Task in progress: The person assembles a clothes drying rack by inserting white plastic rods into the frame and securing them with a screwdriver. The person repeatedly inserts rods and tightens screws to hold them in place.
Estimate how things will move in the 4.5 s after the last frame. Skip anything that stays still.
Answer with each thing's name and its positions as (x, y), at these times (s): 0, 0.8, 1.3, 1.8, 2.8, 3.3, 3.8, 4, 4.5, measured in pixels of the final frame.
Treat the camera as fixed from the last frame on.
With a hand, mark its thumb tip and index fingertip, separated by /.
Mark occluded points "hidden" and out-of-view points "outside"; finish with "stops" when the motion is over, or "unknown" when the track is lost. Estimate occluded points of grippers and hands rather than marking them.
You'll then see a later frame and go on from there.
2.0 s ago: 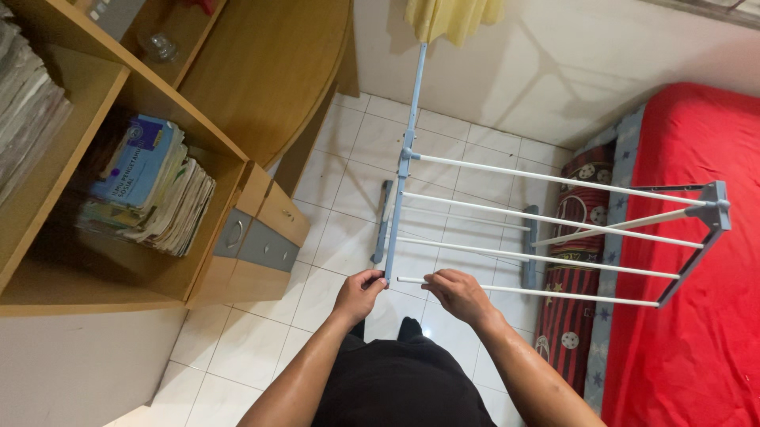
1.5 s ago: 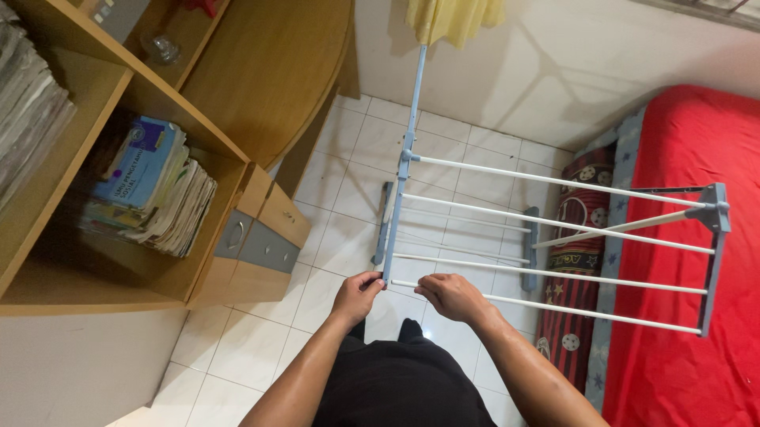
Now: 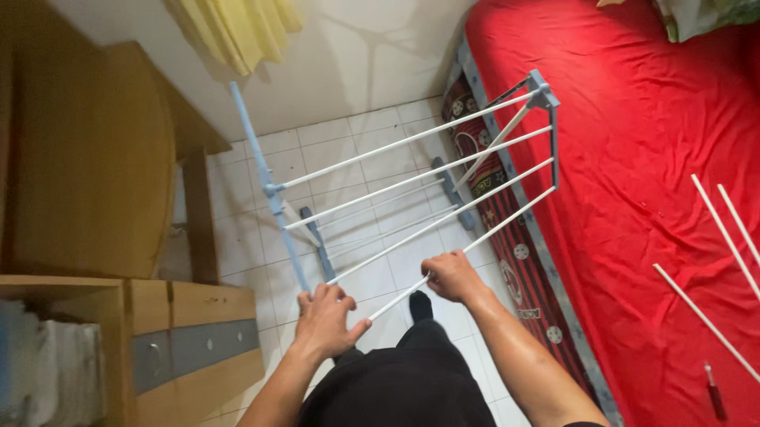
blue and white drying rack: (416, 180) (433, 174) (430, 175) (425, 175) (431, 176) stops
white plastic rod: (463, 250) (472, 260) (468, 261) (455, 258) (452, 246) (447, 239) stops
white plastic rod: (442, 221) (445, 216) (442, 217) (426, 210) (432, 208) stops
left hand: (364, 325)/(350, 315) (377, 338)/(369, 337) (357, 317)/(338, 314) (332, 299)/(286, 285) (320, 295)/(306, 283) (282, 267)/(318, 268) (274, 262)/(301, 261) (278, 253)/(297, 255) (293, 256)/(302, 263)
right hand: (431, 282)/(428, 276) (364, 270)/(356, 257) (351, 268)/(356, 265) (337, 251)/(343, 250) (338, 254)/(346, 253) (336, 252)/(340, 251) (350, 243)/(363, 241) (346, 240)/(363, 238) (386, 225)/(384, 214)

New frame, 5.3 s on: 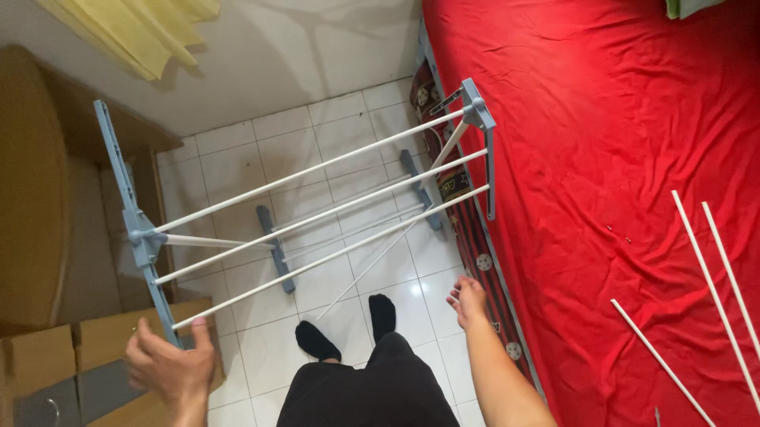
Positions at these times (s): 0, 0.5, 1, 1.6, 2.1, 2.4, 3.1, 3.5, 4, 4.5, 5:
white plastic rod: (370, 267) (370, 267) (370, 267) (370, 267) (370, 267) (352, 270) outside hidden hidden hidden hidden
left hand: (197, 321)/(142, 321) (307, 352)/(304, 341) outside (289, 426)/(295, 426) (333, 332)/(339, 332) (326, 319)/(331, 318) (287, 413)/(293, 406) outside outside outside outside
right hand: (459, 276)/(459, 274) (433, 283)/(432, 283) (419, 335)/(418, 333) (392, 340)/(391, 340) (378, 271)/(380, 274) (375, 259)/(376, 262) (371, 317)/(369, 316) (381, 363)/(379, 359) (385, 364)/(384, 356) (428, 378)/(426, 363) (436, 382)/(431, 370)

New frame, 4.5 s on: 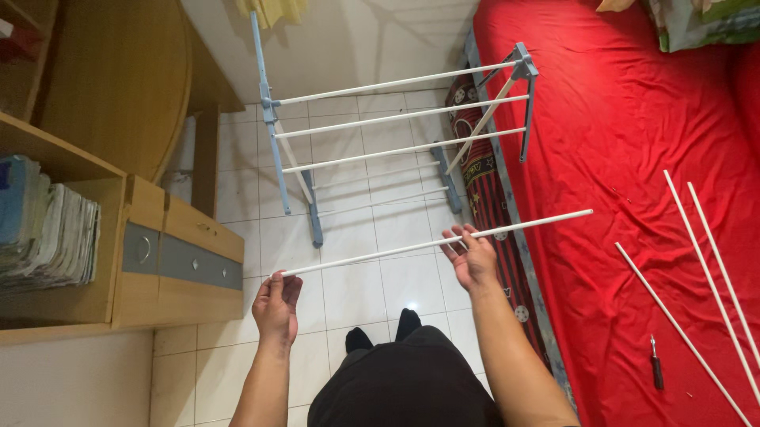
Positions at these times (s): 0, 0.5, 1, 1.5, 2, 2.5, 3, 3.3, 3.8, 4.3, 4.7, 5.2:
white plastic rod: (435, 243) (434, 249) (441, 242) (422, 184) (398, 145) (383, 147) (379, 151) (377, 156) (377, 154) (378, 154) (384, 147) (400, 123)
left hand: (275, 276)/(283, 274) (279, 276)/(285, 277) (289, 278)/(295, 274) (323, 244)/(327, 243) (266, 235)/(266, 229) (274, 216)/(276, 214) (278, 217)/(281, 217) (278, 216)/(281, 216) (276, 217)/(279, 215) stops
right hand: (467, 231)/(464, 226) (472, 238)/(467, 234) (460, 234)/(460, 227) (367, 222)/(379, 215) (338, 197)/(350, 194) (337, 199)/(349, 197) (341, 200)/(353, 197) (342, 202)/(354, 199) (339, 201)/(351, 199) (338, 200)/(350, 198) (336, 200)/(348, 197) (331, 195)/(344, 191)

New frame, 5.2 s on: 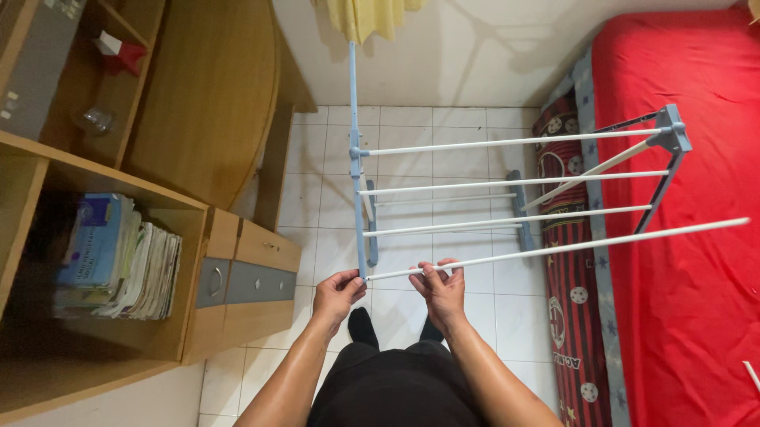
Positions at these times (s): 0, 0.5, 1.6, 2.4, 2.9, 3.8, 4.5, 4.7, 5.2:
blue and white drying rack: (511, 185) (512, 183) (515, 184) (517, 182) (515, 187) (525, 183) (477, 195) (479, 204) (514, 190)
white plastic rod: (556, 249) (529, 256) (529, 257) (524, 261) (532, 262) (516, 269) (573, 257) (571, 262) (537, 268)
left hand: (359, 279)/(360, 272) (356, 279)/(358, 272) (365, 276)/(365, 270) (365, 272)/(366, 271) (376, 282)/(367, 275) (628, 290)/(621, 259) (634, 255)/(640, 249) (628, 255)/(638, 249) (623, 262)/(635, 257)
right hand: (427, 269)/(441, 263) (426, 268)/(439, 262) (440, 266)/(440, 261) (533, 254)/(520, 252) (544, 252)/(532, 248) (679, 269)/(653, 261) (629, 242)/(618, 237) (626, 254)/(618, 248) (664, 252)/(652, 251)

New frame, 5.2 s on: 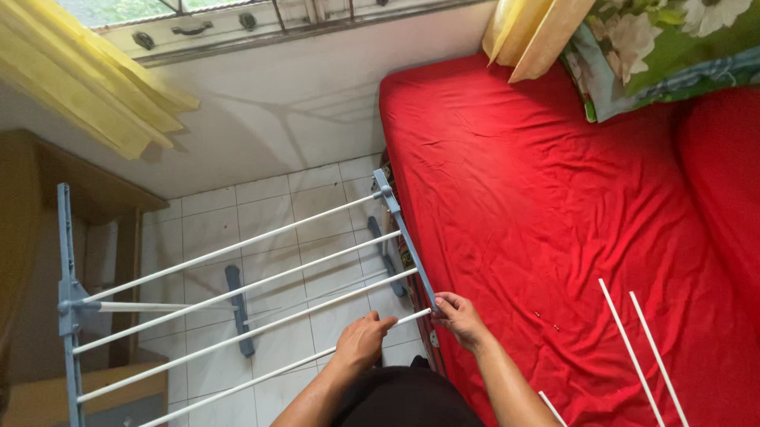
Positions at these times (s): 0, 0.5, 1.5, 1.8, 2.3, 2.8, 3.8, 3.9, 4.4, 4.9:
white plastic rod: (273, 375) (265, 379) (260, 382) (260, 382) (260, 382) (262, 382) (258, 382) (258, 385) (261, 384) (254, 388)
left hand: (377, 332)/(395, 320) (381, 334)/(398, 321) (378, 339)/(397, 326) (377, 339)/(396, 325) (378, 340)/(396, 325) (379, 339)/(396, 326) (384, 334)/(398, 323) (386, 335)/(399, 325) (396, 332)/(389, 337) (395, 337)/(388, 345)
right hand: (438, 298)/(432, 299) (440, 298)/(433, 297) (438, 304)/(431, 300) (437, 304)/(429, 300) (438, 305)/(430, 302) (440, 305)/(431, 303) (436, 303)/(431, 307) (437, 305)/(434, 310) (447, 261)/(405, 284) (442, 267)/(397, 296)

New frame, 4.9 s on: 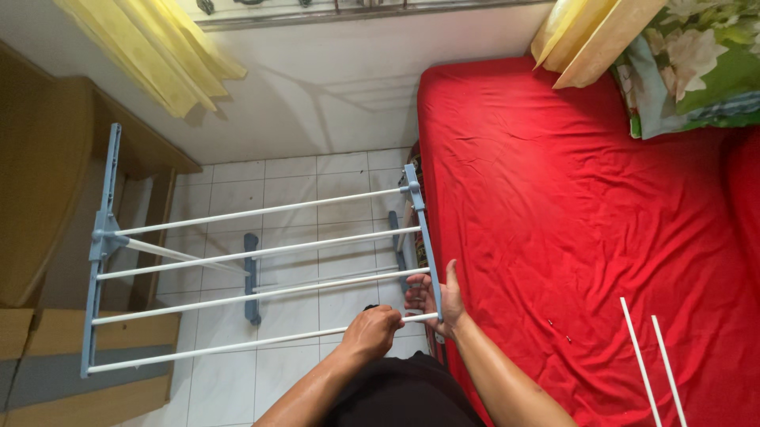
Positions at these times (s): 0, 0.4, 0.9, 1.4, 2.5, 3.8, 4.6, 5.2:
blue and white drying rack: (259, 254) (260, 255) (284, 236) stops
white plastic rod: (264, 343) (262, 342) (326, 324) (326, 314) (274, 326) stops
small metal screw: (569, 339) (569, 339) (569, 339) (570, 329) outside outside outside outside
left hand: (403, 320)/(395, 328) (404, 324)/(395, 325) (388, 323)/(393, 313) (384, 324)/(388, 301) outside outside outside outside
right hand: (459, 260)/(410, 282) (472, 277)/(441, 281) (562, 346)/(570, 344) (567, 329)/(573, 331) outside outside outside outside

